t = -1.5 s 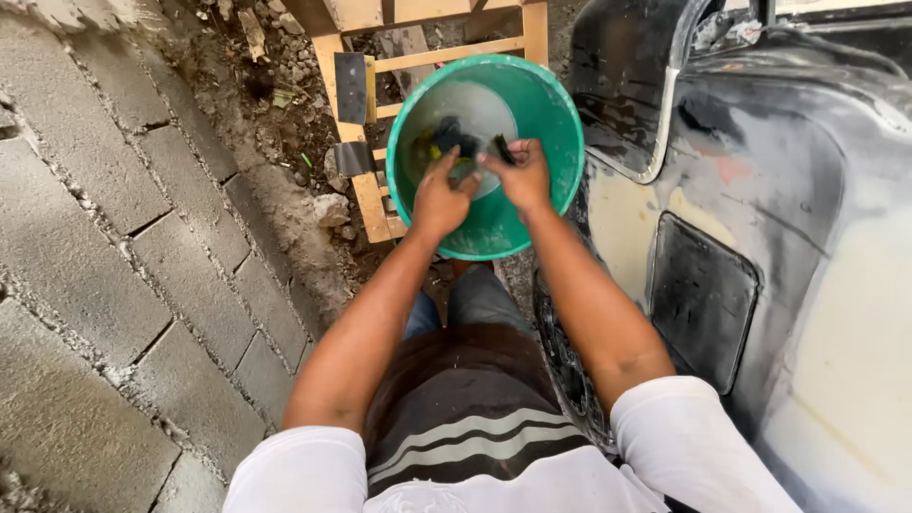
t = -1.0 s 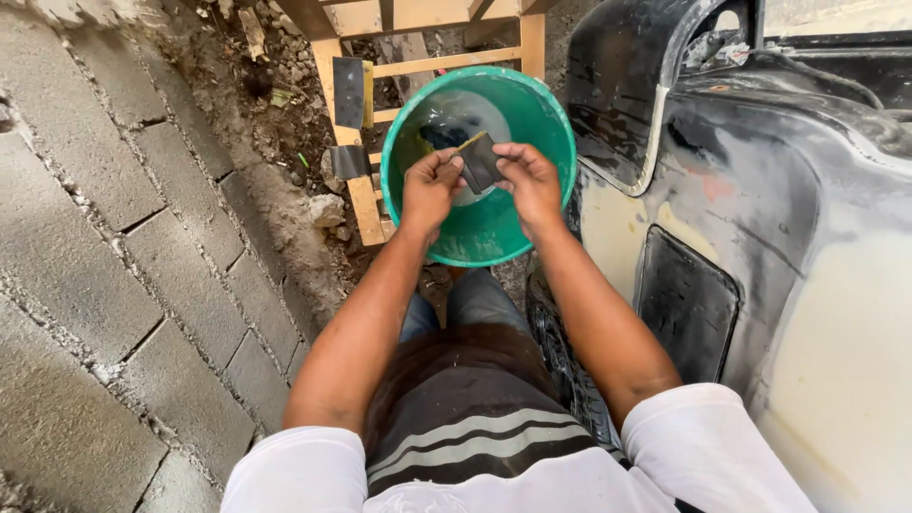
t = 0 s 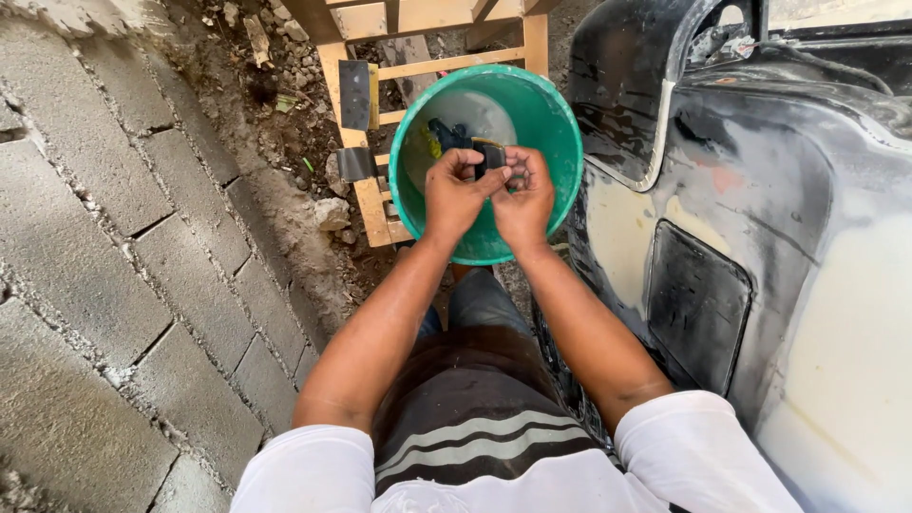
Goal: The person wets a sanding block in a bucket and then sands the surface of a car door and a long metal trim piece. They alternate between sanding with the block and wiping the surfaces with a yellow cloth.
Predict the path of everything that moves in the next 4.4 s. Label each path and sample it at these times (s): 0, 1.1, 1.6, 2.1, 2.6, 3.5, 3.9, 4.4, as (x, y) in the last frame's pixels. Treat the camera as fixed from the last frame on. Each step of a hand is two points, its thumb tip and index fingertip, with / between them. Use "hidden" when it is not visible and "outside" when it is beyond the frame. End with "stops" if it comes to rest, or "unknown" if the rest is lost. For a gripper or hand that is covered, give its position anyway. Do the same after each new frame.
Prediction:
small dark sanding block: (490, 160) (426, 190) (416, 184) (392, 194) (457, 188) (532, 208) (689, 322) outside
yellow and gray cloth: (445, 137) hidden (461, 168) (427, 166) (559, 269) (589, 227) (776, 403) outside
left hand: (503, 173)/(480, 164) (438, 197)/(421, 191) (423, 196)/(406, 187) (403, 204)/(383, 195) (476, 201)/(473, 193) (537, 223)/(525, 222) (679, 335)/(669, 328) outside
right hand: (496, 170)/(505, 153) (445, 172)/(456, 140) (491, 183)/(483, 165) (443, 176)/(443, 159) (604, 193)/(597, 152) (598, 163)/(582, 160) (725, 325)/(751, 304) outside

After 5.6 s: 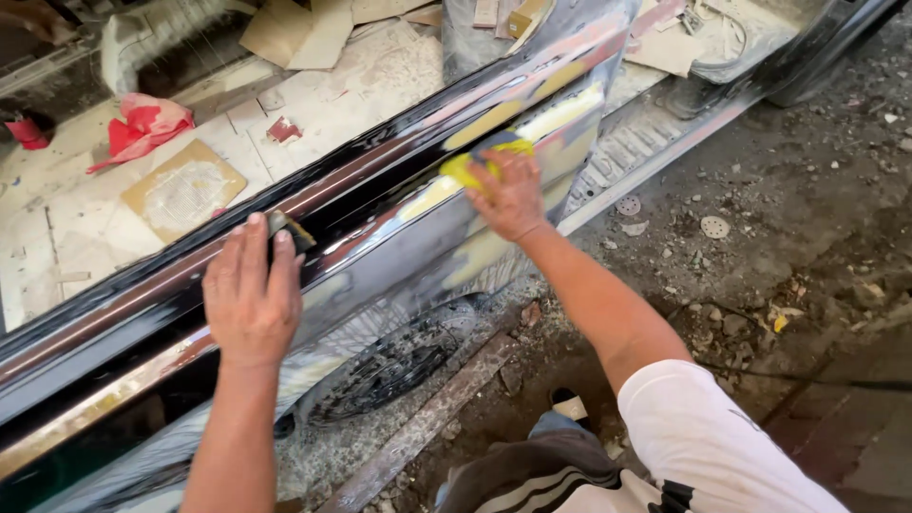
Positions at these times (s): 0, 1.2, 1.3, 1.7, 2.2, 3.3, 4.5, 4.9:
small dark sanding block: (289, 232) (480, 123) (492, 118) (400, 159) (258, 238) (412, 165) (550, 100) (509, 138)
yellow and gray cloth: (484, 160) (522, 146) (524, 148) (528, 148) (381, 155) (552, 128) stops
left hand: (297, 252)/(281, 232) (482, 163)/(479, 118) (491, 149)/(489, 105) (392, 186)/(399, 142) (282, 262)/(260, 236) (401, 193)/(406, 172) (535, 140)/(548, 104) (604, 102)/(611, 66)
right hand: (467, 199)/(465, 171) (509, 172)/(508, 149) (511, 173)/(509, 151) (526, 174)/(516, 155) (359, 213)/(349, 180) (526, 165)/(531, 138) (522, 184)/(522, 152) (520, 190)/(520, 151)

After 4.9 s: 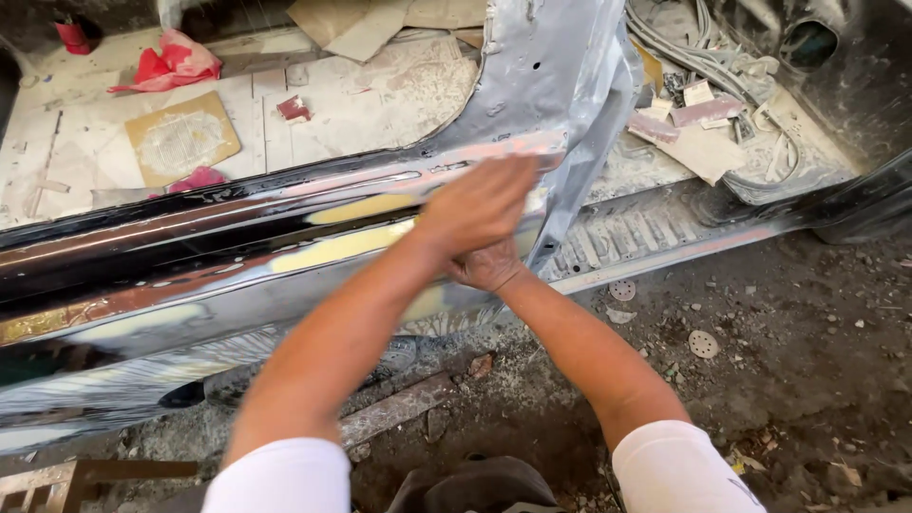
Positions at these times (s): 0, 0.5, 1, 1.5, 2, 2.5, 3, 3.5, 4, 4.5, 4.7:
small dark sanding block: (394, 215) (331, 248) (359, 253) (313, 267) (300, 271) (290, 284) (455, 228) (525, 208) (533, 212) (418, 254) (459, 234)
yellow and gray cloth: (482, 207) (477, 209) (460, 213) (366, 245) (453, 212) (479, 205) (539, 196) (548, 191) (556, 180) (549, 190) (537, 198)
left hand: (517, 202)/(529, 168) (331, 274)/(323, 245) (343, 283)/(353, 248) (302, 301)/(296, 267) (295, 291)/(293, 263) (278, 302)/(284, 287) (435, 256)/(449, 230) (510, 237)/(521, 207) (513, 240)/(521, 215) (416, 277)/(418, 257) (439, 264)/(447, 240)
right hand: (440, 258)/(448, 220) (449, 242)/(447, 223) (440, 243)/(434, 227) (350, 282)/(341, 270) (438, 235)/(441, 213) (467, 225)/(465, 205) (541, 188)/(547, 179) (551, 185)/(556, 179) (554, 191)/(562, 182) (543, 194)/(556, 185) (526, 199)/(540, 193)

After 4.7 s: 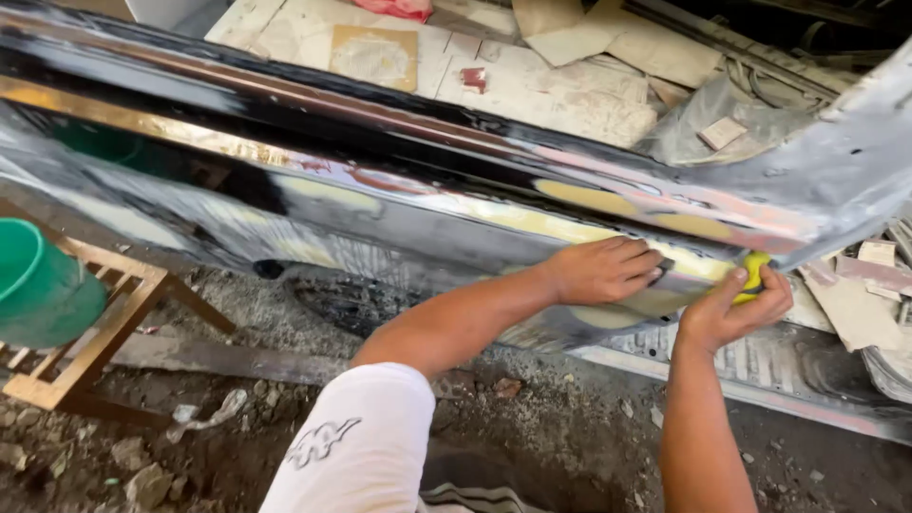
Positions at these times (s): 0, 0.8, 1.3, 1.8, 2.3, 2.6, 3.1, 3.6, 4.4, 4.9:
small dark sanding block: (661, 269) (469, 215) (290, 162) hidden hidden hidden hidden (616, 266) hidden hidden
yellow and gray cloth: (750, 275) (637, 240) (633, 244) (654, 261) (701, 271) (699, 283) (692, 286) (681, 293) (688, 307) (683, 300)
left hand: (621, 284)/(645, 268) (448, 232)/(463, 219) (295, 177)/(300, 164) (498, 266)/(519, 261) (544, 277)/(565, 267) (441, 245)/(460, 242) (492, 266)/(520, 246) (573, 277)/(597, 267) (492, 265)/(522, 255) (612, 281)/(631, 268)
right hand: (737, 271)/(754, 272) (601, 239)/(623, 230) (585, 243)/(617, 229) (621, 271)/(657, 251) (673, 281)/(712, 267) (681, 286)/(715, 278) (677, 287)/(711, 285) (671, 289)/(702, 291) (675, 304)/(705, 307) (682, 297)/(702, 299)

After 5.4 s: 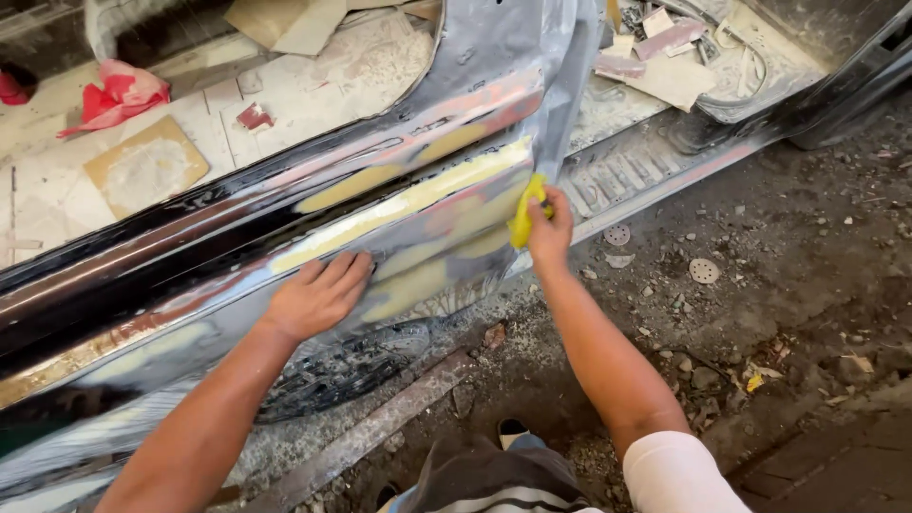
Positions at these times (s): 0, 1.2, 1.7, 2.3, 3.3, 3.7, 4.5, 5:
yellow and gray cloth: (530, 209) (535, 226) (505, 226) (505, 230) (504, 236) (502, 230) (491, 231) (504, 233)
left hand: (352, 278)/(369, 252) (470, 236)/(478, 214) (455, 248)/(466, 224) (329, 284)/(343, 273) (475, 233)/(481, 219) (340, 288)/(347, 277) (307, 304)/(340, 284) (461, 234)/(465, 219)
right hand: (532, 201)/(540, 189) (541, 217)/(548, 208) (513, 218)/(520, 207) (513, 219)/(522, 214) (510, 225)/(512, 214) (509, 219)/(521, 215) (498, 220)/(509, 213) (511, 223)/(514, 213)

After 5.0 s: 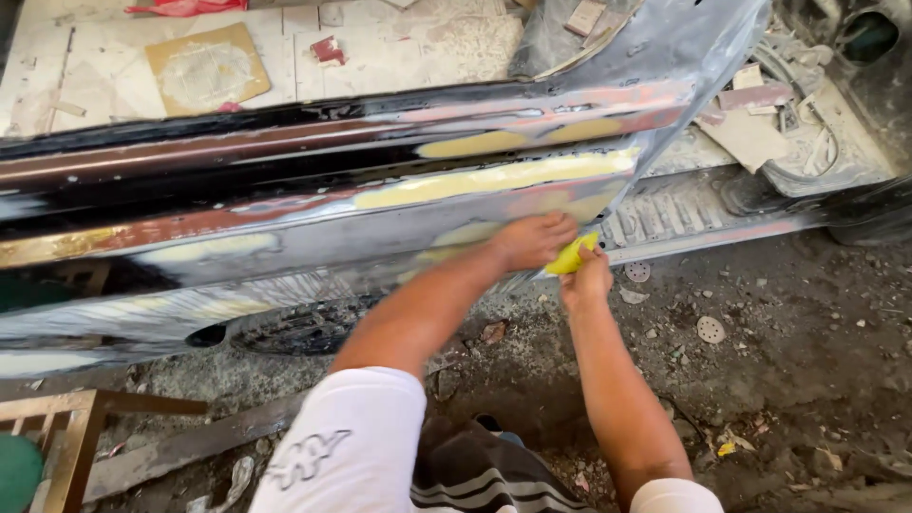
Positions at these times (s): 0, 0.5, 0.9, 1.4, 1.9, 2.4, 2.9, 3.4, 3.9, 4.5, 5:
small dark sanding block: hidden hidden hidden (546, 184) (237, 232) (202, 245) (205, 259) (350, 262) (351, 239) (353, 241) (347, 234)
yellow and gray cloth: (573, 254) (551, 239) (569, 234) (568, 233) (563, 218) (257, 207) (554, 187) (318, 158) (714, 91) (432, 205) (546, 191)
left hand: (540, 246)/(549, 232) (389, 254)/(391, 251) (455, 242)/(477, 221) (527, 216)/(540, 187) (237, 256)/(231, 232) (214, 263)/(202, 243) (220, 277)/(201, 255) (367, 268)/(355, 248) (363, 260)/(352, 235) (366, 261)/(355, 237) (359, 254)/(347, 232)
right hand: (584, 246)/(588, 237) (565, 232)/(573, 227) (581, 227)/(591, 220) (578, 229)/(590, 219) (564, 218)/(586, 209) (264, 236)/(233, 221) (561, 184)/(568, 186) (273, 198)/(279, 179) (714, 84)/(709, 101) (412, 241)/(412, 235) (501, 203)/(529, 182)

